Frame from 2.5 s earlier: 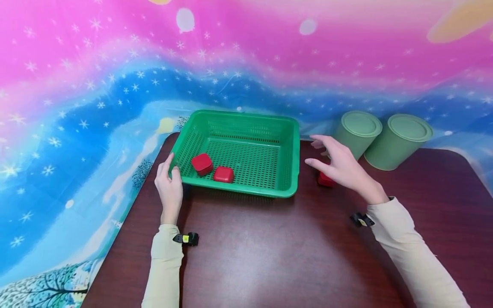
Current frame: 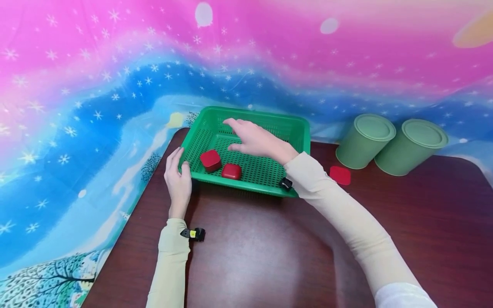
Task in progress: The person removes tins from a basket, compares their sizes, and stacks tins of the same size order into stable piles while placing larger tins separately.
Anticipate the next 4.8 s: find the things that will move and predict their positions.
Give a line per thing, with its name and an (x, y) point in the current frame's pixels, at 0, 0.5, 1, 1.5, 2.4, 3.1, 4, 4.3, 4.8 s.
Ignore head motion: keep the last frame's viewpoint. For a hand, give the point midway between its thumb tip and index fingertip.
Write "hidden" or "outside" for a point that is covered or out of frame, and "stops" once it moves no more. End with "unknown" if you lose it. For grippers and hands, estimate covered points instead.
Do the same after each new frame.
small red square tin: (232, 172) (232, 172) (232, 172) (233, 172) (237, 158) (248, 145) (297, 139) (316, 142) (336, 152)
right hand: (227, 136) (225, 143) (228, 172) (236, 176) (235, 157) (250, 139) (305, 131) (324, 133) (345, 145)

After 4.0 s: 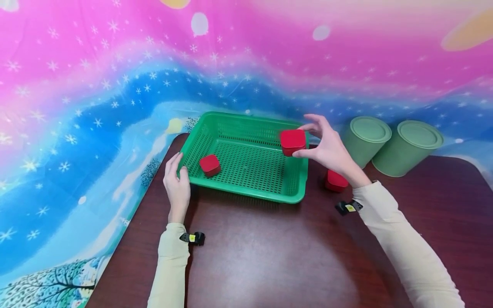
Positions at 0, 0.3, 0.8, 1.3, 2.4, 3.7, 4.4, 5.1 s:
small red square tin: (293, 142) (311, 144) (333, 154) (342, 165) (343, 174) stops
right hand: (301, 134) (319, 136) (341, 147) (349, 160) (349, 170) (339, 149) (294, 129) (251, 119)

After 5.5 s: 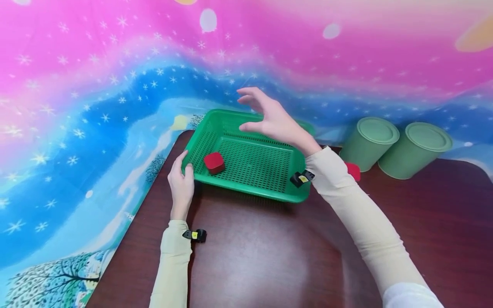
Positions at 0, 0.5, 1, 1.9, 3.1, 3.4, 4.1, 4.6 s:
small red square tin: (214, 163) (214, 163) (214, 163) (213, 162) (219, 155) (226, 142) (298, 142) (346, 144)
right hand: (239, 110) (232, 116) (221, 147) (214, 159) (215, 147) (227, 132) (307, 130) (360, 137)

